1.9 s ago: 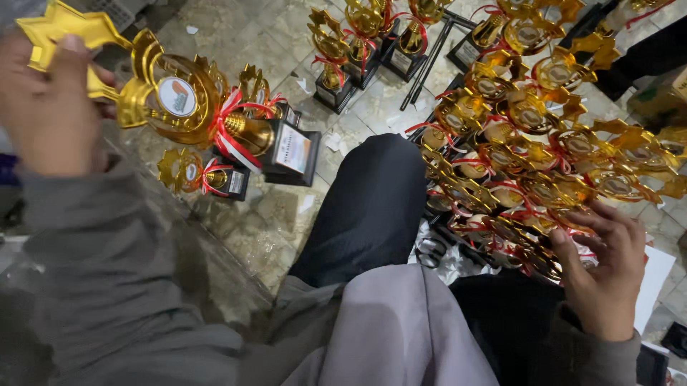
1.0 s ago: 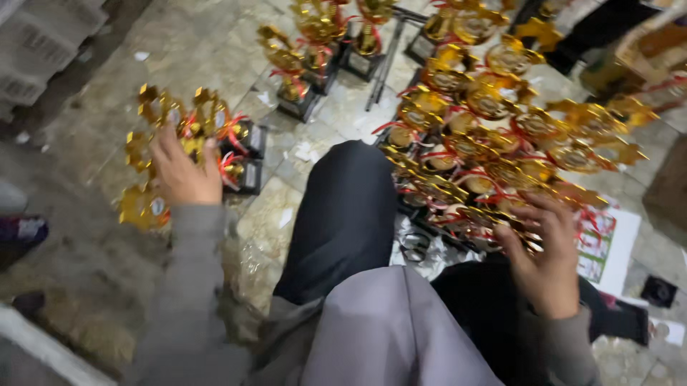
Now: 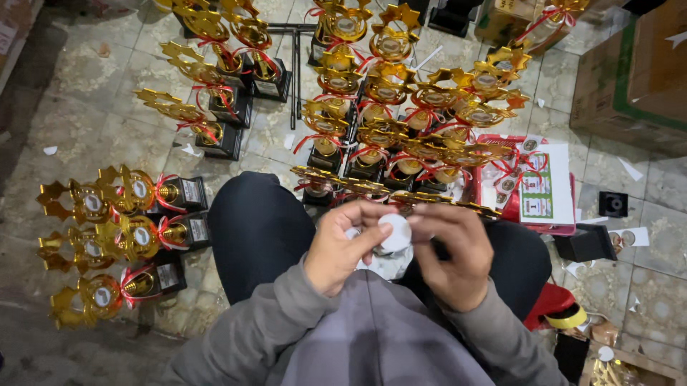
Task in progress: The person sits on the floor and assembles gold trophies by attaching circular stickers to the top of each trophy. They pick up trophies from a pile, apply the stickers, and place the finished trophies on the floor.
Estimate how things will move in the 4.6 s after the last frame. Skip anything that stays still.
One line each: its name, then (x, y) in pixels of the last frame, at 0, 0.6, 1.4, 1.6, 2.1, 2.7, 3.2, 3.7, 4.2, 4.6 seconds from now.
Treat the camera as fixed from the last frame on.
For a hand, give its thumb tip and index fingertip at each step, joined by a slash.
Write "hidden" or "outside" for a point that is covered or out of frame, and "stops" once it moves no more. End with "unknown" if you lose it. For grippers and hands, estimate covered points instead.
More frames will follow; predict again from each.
gold trophy with red ribbon: (193, 120) (193, 120) (193, 120) (193, 120) (193, 120) (193, 120) (187, 117) (268, 117) (413, 207) (421, 208)
round sticker: (393, 233) (385, 235) (397, 239) (388, 218) (385, 201) (385, 191) (388, 199) (432, 203) (431, 198) (442, 192)
left hand: (394, 228)/(397, 208) (380, 244)/(388, 195) (385, 232)/(383, 226) (378, 222)/(372, 219) (370, 211)/(371, 208) (122, 113)/(107, 67) (146, 90)/(137, 95) outside (427, 89)/(405, 111) (464, 96)/(439, 113)
right hand: (411, 230)/(412, 227) (389, 244)/(389, 233) (405, 231)/(404, 215) (422, 211)/(428, 193) (394, 211)/(396, 205) (400, 195)/(403, 197) (403, 204)/(406, 205) (452, 216)/(456, 212) (454, 207)/(454, 204) (465, 192)/(470, 193)

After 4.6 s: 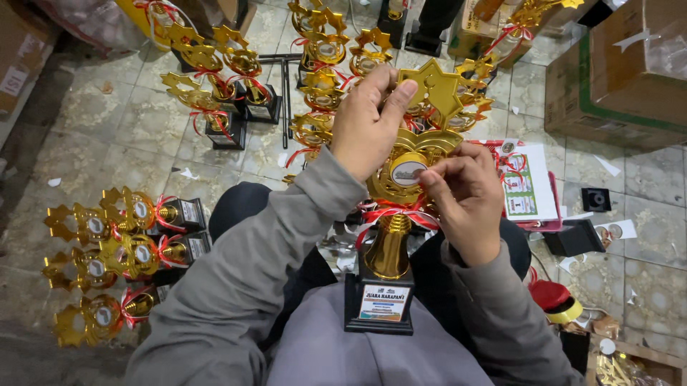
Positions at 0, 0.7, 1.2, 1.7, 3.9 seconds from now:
gold trophy with red ribbon: (399, 198) (400, 196) (400, 200) (399, 201) (24, 291)
round sticker: (408, 173) (514, 164) (408, 176) (407, 173) outside
left hand: (411, 85)/(396, 103) (405, 85)/(390, 101) (408, 85)/(397, 102) (408, 86)/(397, 103) outside
right hand: (427, 170)/(432, 171) (527, 175)/(530, 175) (424, 174)/(430, 174) (424, 168)/(428, 172) (395, 183)/(404, 176)

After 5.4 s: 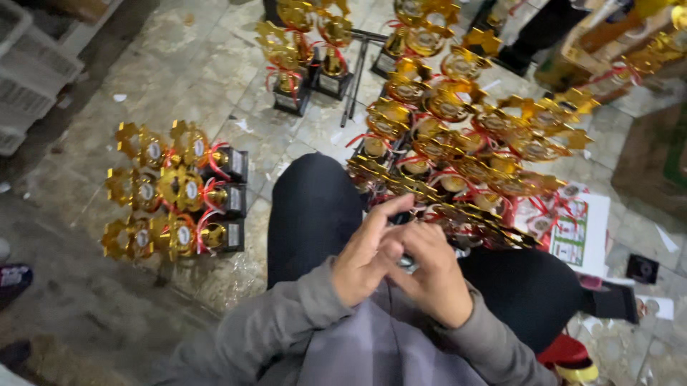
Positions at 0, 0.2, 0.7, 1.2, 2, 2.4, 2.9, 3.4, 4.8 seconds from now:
gold trophy with red ribbon: (284, 64) (284, 64) (284, 64) (284, 64) (284, 64) (284, 64) (284, 64) (284, 64) (467, 211)
round sticker: (405, 259) (415, 241) (436, 238) (452, 223) (452, 214) (463, 224) (466, 192) (449, 166) (518, 196)
left hand: (393, 249)/(405, 198) (411, 193)/(443, 195) (440, 233)/(444, 221) (437, 230)/(437, 195) (431, 226)/(431, 185) (443, 227)/(444, 186) (441, 209)/(431, 165) (329, 90)/(302, 26) (519, 99)/(508, 100)
right hand: (379, 257)/(388, 251) (416, 239)/(421, 237) (446, 247)/(442, 240) (457, 226)/(465, 220) (455, 214)/(457, 206) (464, 225)/(469, 211) (462, 208)/(479, 189) (458, 183)/(464, 180) (523, 206)/(525, 210)

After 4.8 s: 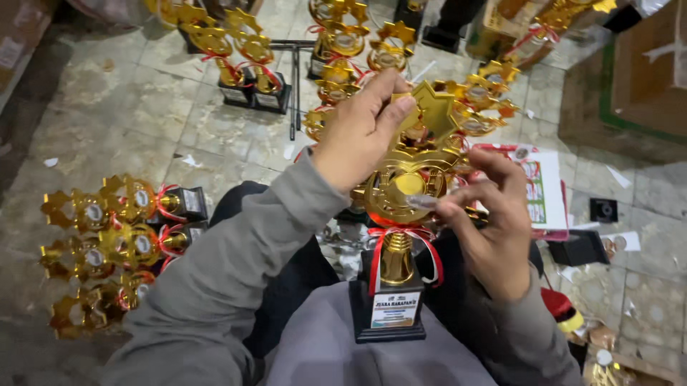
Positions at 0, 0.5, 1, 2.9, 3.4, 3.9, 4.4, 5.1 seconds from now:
gold trophy with red ribbon: (403, 212) (421, 216) (416, 215) (120, 130) (136, 160) stops
round sticker: (422, 202) (429, 195) (423, 193) (105, 116) (126, 155) stops
round sticker: hidden hidden hidden hidden hidden hidden (373, 232) (383, 213)
left hand: (410, 100)/(404, 101) (452, 108)/(443, 110) (444, 104)/(441, 108) (49, 91)/(45, 94) (100, 154)/(83, 144) (201, 141)/(222, 114) (370, 219)/(386, 208) (380, 222)/(379, 206)
right hand: (443, 201)/(448, 204) (448, 188)/(452, 188) (439, 185)/(449, 185) (436, 184)/(442, 179) (422, 176)/(427, 171) (339, 196)/(347, 183) (375, 239)/(374, 236) (387, 221)/(393, 217)

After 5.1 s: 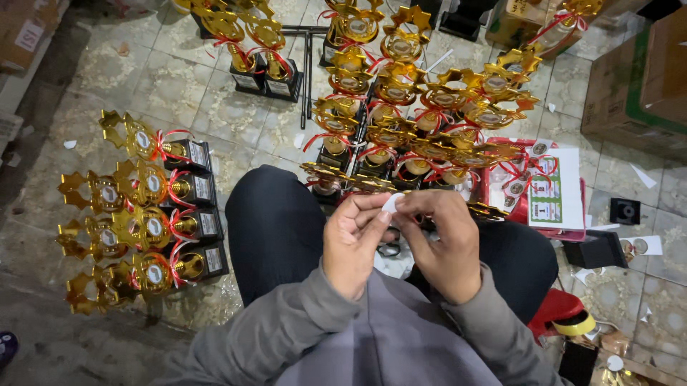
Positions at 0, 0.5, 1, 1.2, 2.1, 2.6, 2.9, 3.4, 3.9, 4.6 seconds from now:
gold trophy with red ribbon: (272, 48) (272, 48) (272, 48) (272, 48) (272, 48) (252, 46) (287, 84) (388, 192) (402, 196) (397, 196)
round sticker: (392, 204) (385, 212) (351, 166) (339, 152) (357, 147) (370, 149) (381, 162) (415, 177) (417, 185) (403, 174)
left hand: (389, 213)/(388, 196) (380, 211)/(389, 188) (347, 176)/(347, 177) (337, 165)/(337, 166) (219, 0)/outside (227, 10)/(217, 8) unknown
right hand: (395, 212)/(401, 208) (395, 205)/(394, 198) (408, 185)/(417, 166) (368, 176)/(376, 157) (374, 162)/(381, 160) (389, 156)/(392, 158) (402, 165)/(410, 164) (439, 180)/(445, 171) (431, 176)/(439, 173) (421, 167)/(430, 164)

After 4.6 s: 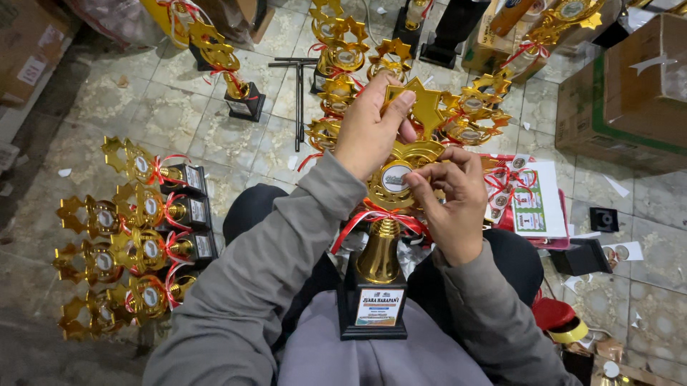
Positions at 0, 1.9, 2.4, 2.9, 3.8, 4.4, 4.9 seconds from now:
gold trophy with red ribbon: (391, 204) hidden hidden hidden (203, 202) stops
round sticker: (396, 178) hidden hidden hidden (194, 200) stops
round sticker: hidden hidden hidden hidden hidden (413, 220) (390, 221)
right hand: (412, 174)/(419, 172) (624, 329)/(636, 330) (507, 328)/(509, 327) (487, 305)/(494, 298) (541, 249)/(549, 250) (416, 230)/(424, 230) (394, 220)/(398, 218)

